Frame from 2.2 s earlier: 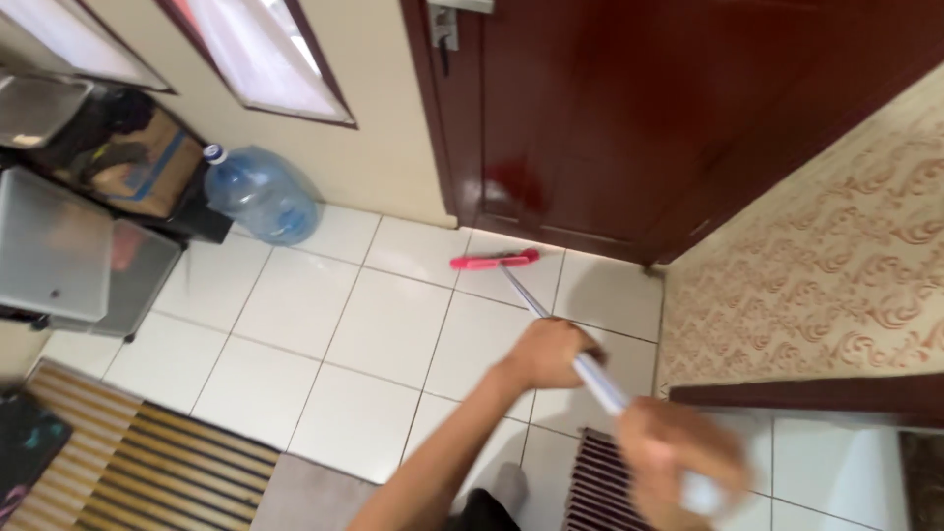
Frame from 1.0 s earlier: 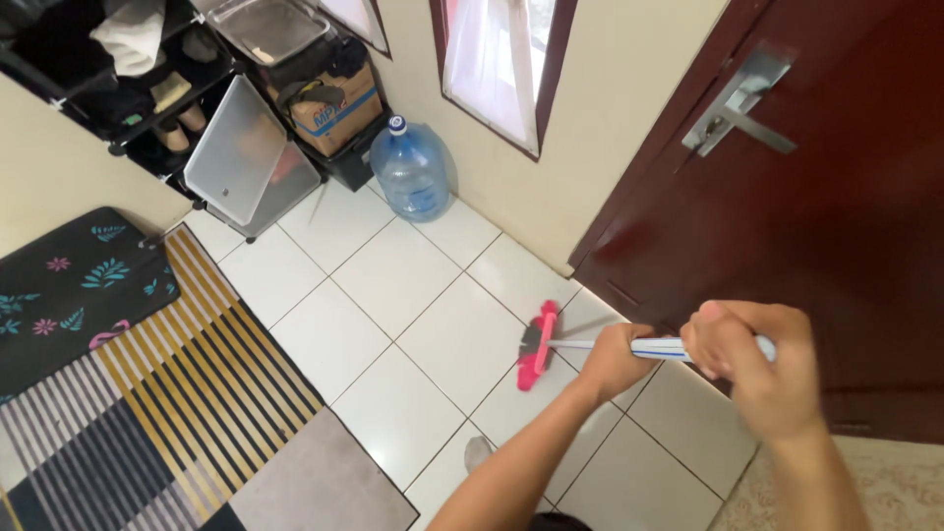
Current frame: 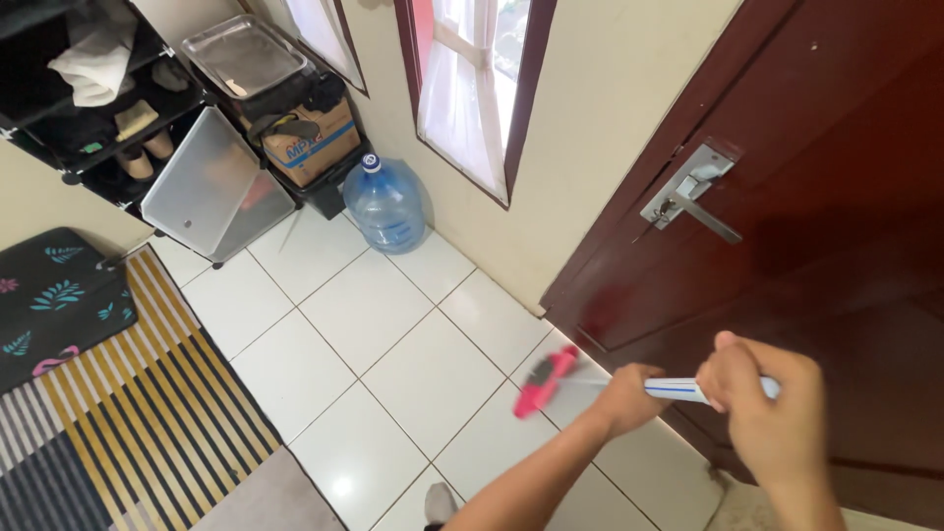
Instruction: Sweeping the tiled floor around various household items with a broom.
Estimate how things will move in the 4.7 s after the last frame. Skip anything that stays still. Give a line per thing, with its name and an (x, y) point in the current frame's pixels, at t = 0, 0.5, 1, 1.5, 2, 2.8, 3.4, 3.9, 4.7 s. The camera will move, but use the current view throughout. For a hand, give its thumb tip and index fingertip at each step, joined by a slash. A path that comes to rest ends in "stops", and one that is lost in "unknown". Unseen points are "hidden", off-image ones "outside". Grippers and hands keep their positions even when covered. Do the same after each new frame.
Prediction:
pink broom with white handle: (602, 382) (494, 307) (507, 331) (598, 392) (326, 352) (276, 393) (402, 463) (615, 470) (700, 492)
left hand: (674, 395)/(665, 392) (561, 320)/(568, 319) (574, 357)/(552, 357) (627, 408)/(618, 389) (398, 342)/(390, 351) (382, 341)/(378, 351) (481, 417)/(470, 419) (637, 441)/(638, 435) (696, 458)/(697, 459)
right hand: (728, 338)/(736, 397) (678, 323)/(661, 367) (605, 357)/(589, 384) (608, 328)/(595, 358) (430, 345)/(437, 379) (374, 302)/(402, 345) (520, 357)/(537, 391) (631, 440)/(662, 472) (801, 444)/(807, 489)

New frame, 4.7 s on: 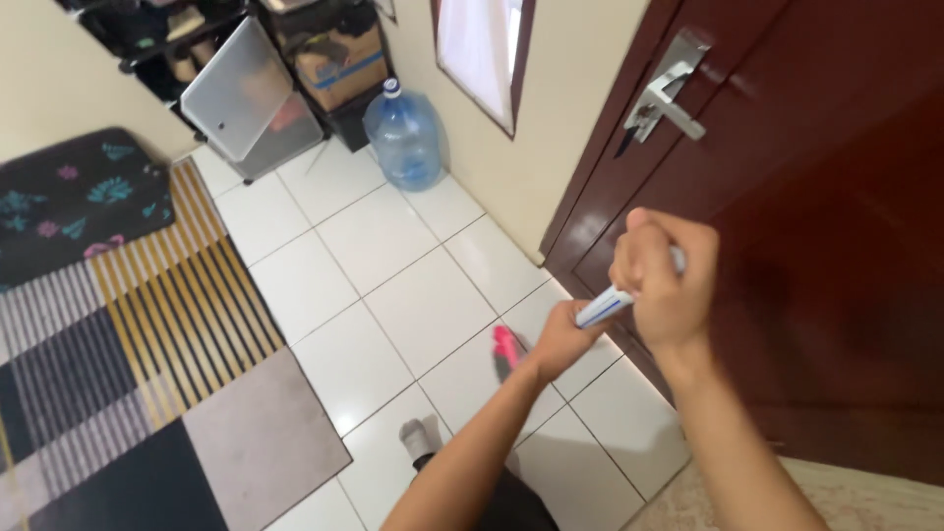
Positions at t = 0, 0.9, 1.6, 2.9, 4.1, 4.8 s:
pink broom with white handle: (590, 314) (516, 308) (671, 365) (818, 455) (710, 448) (692, 432)
left hand: (610, 319)/(612, 323) (585, 313)/(578, 319) (747, 392)/(748, 387) (817, 483)/(821, 471) (692, 504)/(679, 497) (665, 479)/(647, 474)
right hand: (647, 218)/(642, 252) (706, 290)/(696, 326) (881, 351)/(853, 375) outside outside outside

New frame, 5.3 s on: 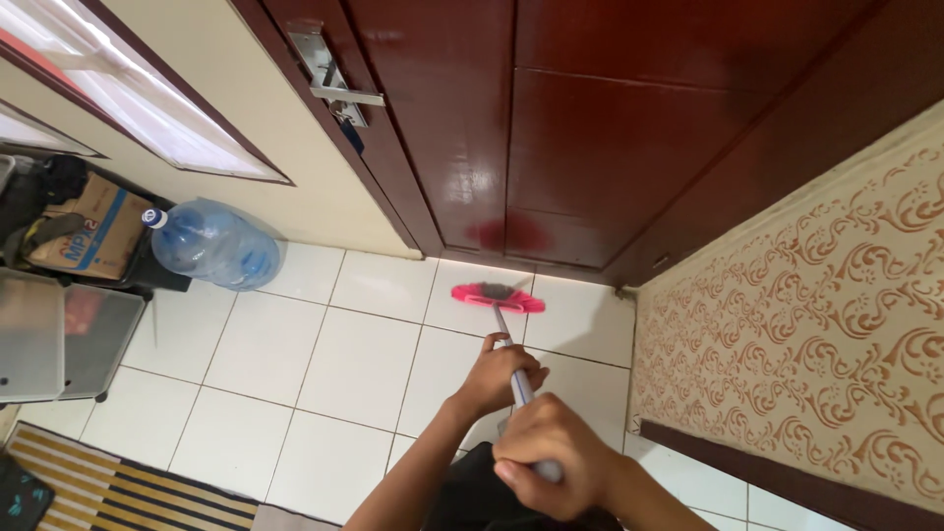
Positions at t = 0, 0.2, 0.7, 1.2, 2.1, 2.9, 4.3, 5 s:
pink broom with white handle: (504, 333) (494, 323) (430, 334) (384, 304) (150, 442) (99, 243) (2, 244) (46, 181)
left hand: (542, 374)/(527, 382) (523, 360)/(508, 372) (482, 345)/(468, 338) (463, 286)/(453, 298) (238, 379)/(240, 399) (202, 235)/(210, 232) (134, 245)/(130, 254) (164, 197)/(171, 200)
right hand: (507, 471)/(543, 475) (484, 448)/(515, 452) (405, 397)/(444, 424) (506, 245)/(507, 279) (192, 343)/(195, 355) outside outside outside

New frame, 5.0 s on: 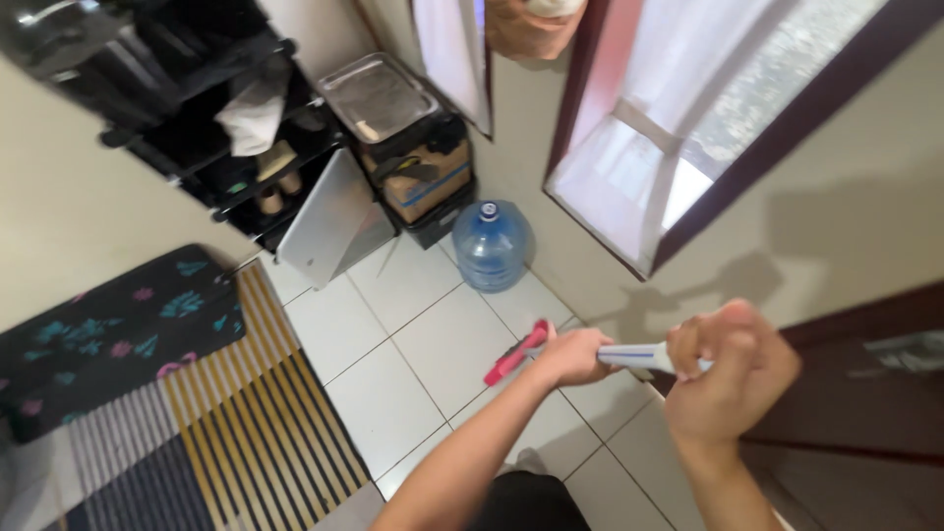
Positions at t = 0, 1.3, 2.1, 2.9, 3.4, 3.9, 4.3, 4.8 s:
pink broom with white handle: (605, 354) (622, 365) (842, 492) (670, 316) (721, 397) outside outside outside
left hand: (623, 366)/(614, 359) (651, 387)/(639, 380) (823, 489)/(793, 464) (671, 316)/(658, 316) (720, 398)/(710, 390) outside outside outside
right hand: (745, 315)/(720, 354) (766, 427)/(750, 461) outside (735, 276)/(719, 316) (832, 387)/(807, 414) outside outside outside

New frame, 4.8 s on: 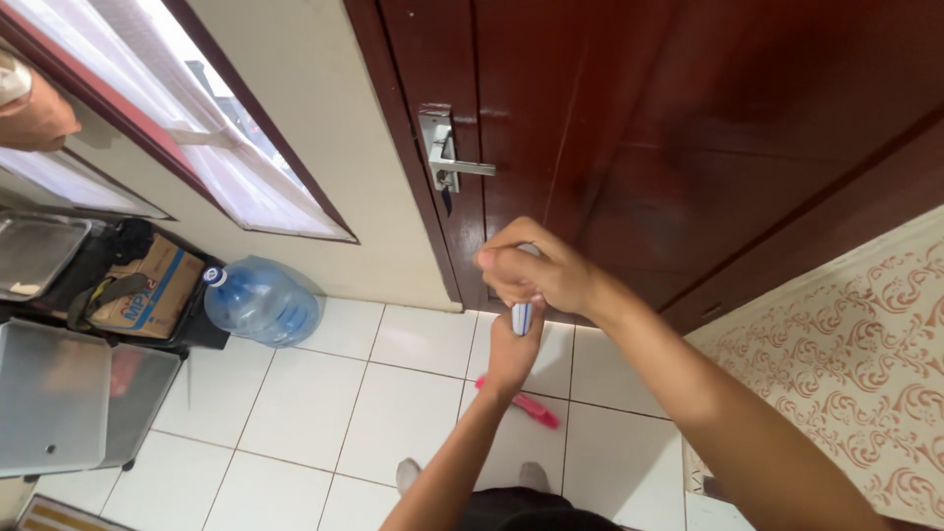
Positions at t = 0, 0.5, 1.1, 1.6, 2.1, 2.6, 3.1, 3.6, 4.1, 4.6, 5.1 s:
pink broom with white handle: (521, 324) (512, 331) (540, 387) (538, 377) (517, 346) (462, 360) (599, 325) (659, 350) (721, 373) (739, 374) (687, 352)
left hand: (545, 303)/(542, 331) (532, 318)/(537, 312) (538, 420)/(545, 406) (543, 405)/(533, 388) (541, 347)/(546, 338) (515, 337)/(511, 338) (617, 319)/(612, 321) (667, 339)/(666, 352) (734, 379)/(731, 388) (710, 404)/(714, 392) (719, 373)/(710, 372)
right hand: (486, 257)/(525, 279) (480, 352)/(511, 350) (508, 502)/(519, 492) (500, 492)/(509, 491) (485, 379)/(490, 380) (564, 305)/(559, 334) (614, 278)/(629, 301) (762, 238)/(713, 295) (809, 258)/(795, 322) (751, 363)/(759, 399) (696, 369)/(680, 360)

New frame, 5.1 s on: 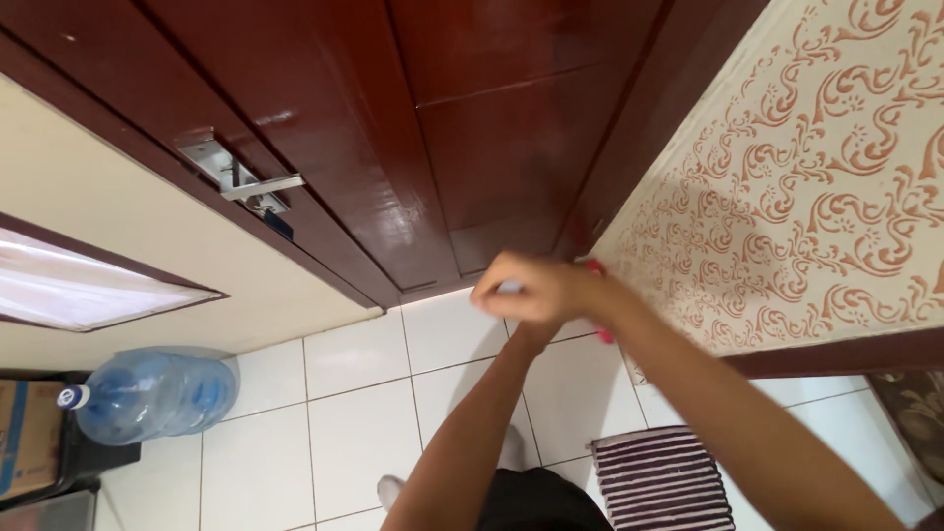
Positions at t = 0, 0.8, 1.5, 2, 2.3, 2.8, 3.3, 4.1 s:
pink broom with white handle: (510, 289) (477, 297) (487, 274) (363, 332) (207, 437) (85, 512) outside outside
left hand: (562, 294)/(557, 297) (496, 300)/(496, 268) (514, 292)/(511, 280) (455, 302)/(457, 286) (273, 365)/(278, 385) (171, 428)/(159, 438) (48, 530)/(43, 514) (186, 447)/(193, 449)
right hand: (485, 306)/(478, 302) (445, 238)/(451, 261) (506, 220)/(510, 254) (489, 218)/(498, 273) (257, 332)/(292, 344) (23, 380)/(67, 399) outside outside

